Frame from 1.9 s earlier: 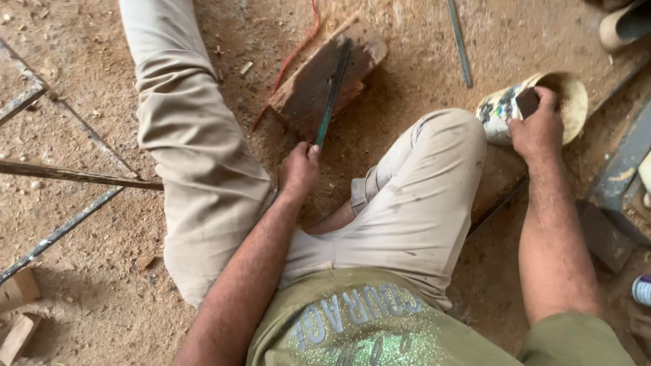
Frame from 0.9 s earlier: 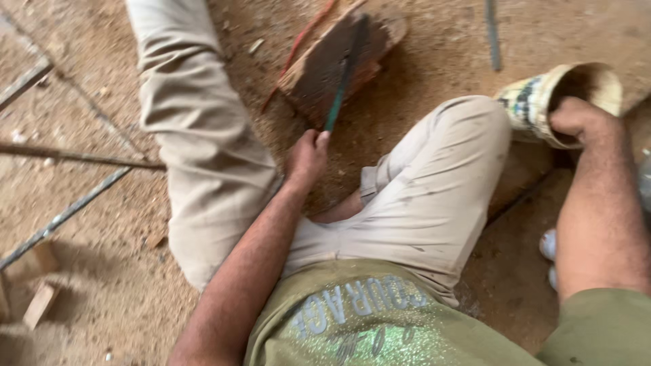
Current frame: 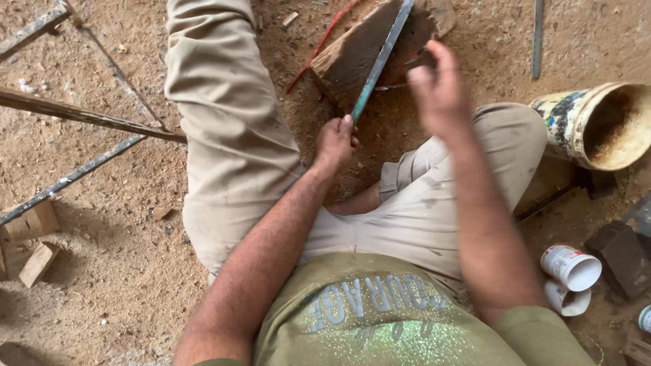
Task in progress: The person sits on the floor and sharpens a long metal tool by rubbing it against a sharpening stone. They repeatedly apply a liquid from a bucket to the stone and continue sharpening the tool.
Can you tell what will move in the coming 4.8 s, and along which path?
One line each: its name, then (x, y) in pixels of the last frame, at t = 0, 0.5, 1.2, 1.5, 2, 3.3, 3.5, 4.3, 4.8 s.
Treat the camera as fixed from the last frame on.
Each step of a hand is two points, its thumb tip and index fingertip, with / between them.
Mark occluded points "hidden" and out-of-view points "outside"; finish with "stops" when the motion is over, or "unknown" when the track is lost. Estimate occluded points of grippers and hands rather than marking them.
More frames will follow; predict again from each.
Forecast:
small dark sharpening stone: (423, 61) (359, 101) (369, 90) outside outside (409, 15) (376, 91) outside (417, 9)
right hand: (412, 69)/(426, 44) (350, 114)/(357, 88) (364, 83)/(364, 75) outside (394, 7)/outside (401, 35)/(403, 27) (366, 90)/(364, 81) (403, 7)/outside (403, 20)/(409, 3)

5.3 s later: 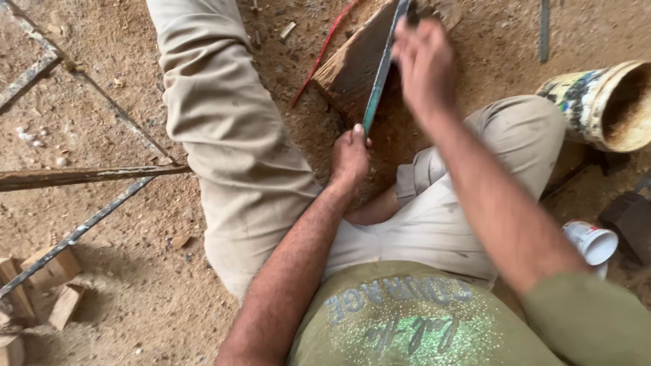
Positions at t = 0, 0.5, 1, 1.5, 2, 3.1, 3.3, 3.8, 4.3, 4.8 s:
small dark sharpening stone: (411, 22) (395, 71) (385, 105) (376, 110) (386, 88) (390, 82) (397, 63) (386, 106) (379, 108) (394, 60)
right hand: (405, 41)/(406, 32) (381, 80)/(382, 72) (376, 109)/(375, 97) (368, 109)/(366, 100) (375, 95)/(374, 95) (384, 97)/(380, 87) (387, 77)/(384, 69) (376, 110)/(372, 98) (372, 110)/(368, 98) (387, 69)/(382, 59)

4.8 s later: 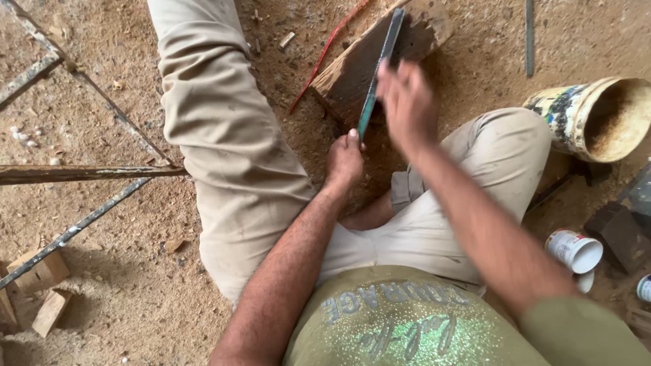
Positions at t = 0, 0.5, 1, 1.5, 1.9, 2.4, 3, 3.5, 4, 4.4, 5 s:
small dark sharpening stone: (394, 69) (407, 27) (416, 12) (409, 21) (385, 112) (383, 109) (383, 109) (393, 71) (411, 24) stops
right hand: (387, 77)/(383, 67) (395, 49)/(396, 37) (397, 30)/(403, 17) (394, 38)/(397, 24) (379, 115)/(373, 98) (375, 118)/(372, 105) (367, 123)/(370, 112) (392, 82)/(384, 76) (407, 25)/(410, 8) (402, 37)/(405, 27) (400, 36)/(403, 22)

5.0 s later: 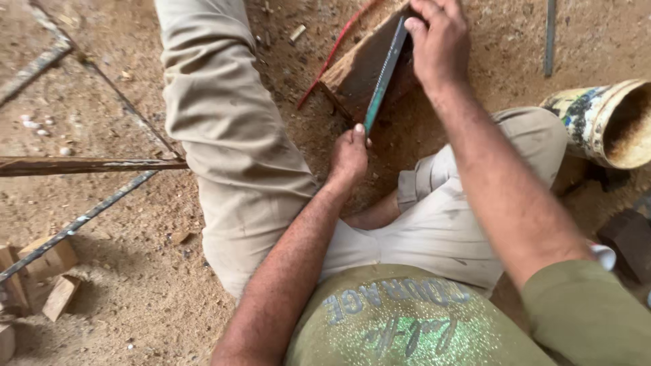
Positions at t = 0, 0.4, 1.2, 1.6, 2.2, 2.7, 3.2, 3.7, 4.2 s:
small dark sharpening stone: (420, 12) (384, 104) (421, 12) (405, 52) (392, 81) (383, 108) (387, 91) (410, 24) (419, 7)
right hand: (406, 25)/(410, 10) (375, 107)/(372, 96) (407, 14)/(413, 4) (395, 61)/(395, 52) (384, 101)/(382, 88) (373, 119)/(372, 107) (381, 101)/(376, 91) (396, 51)/(397, 40) (408, 3)/outside

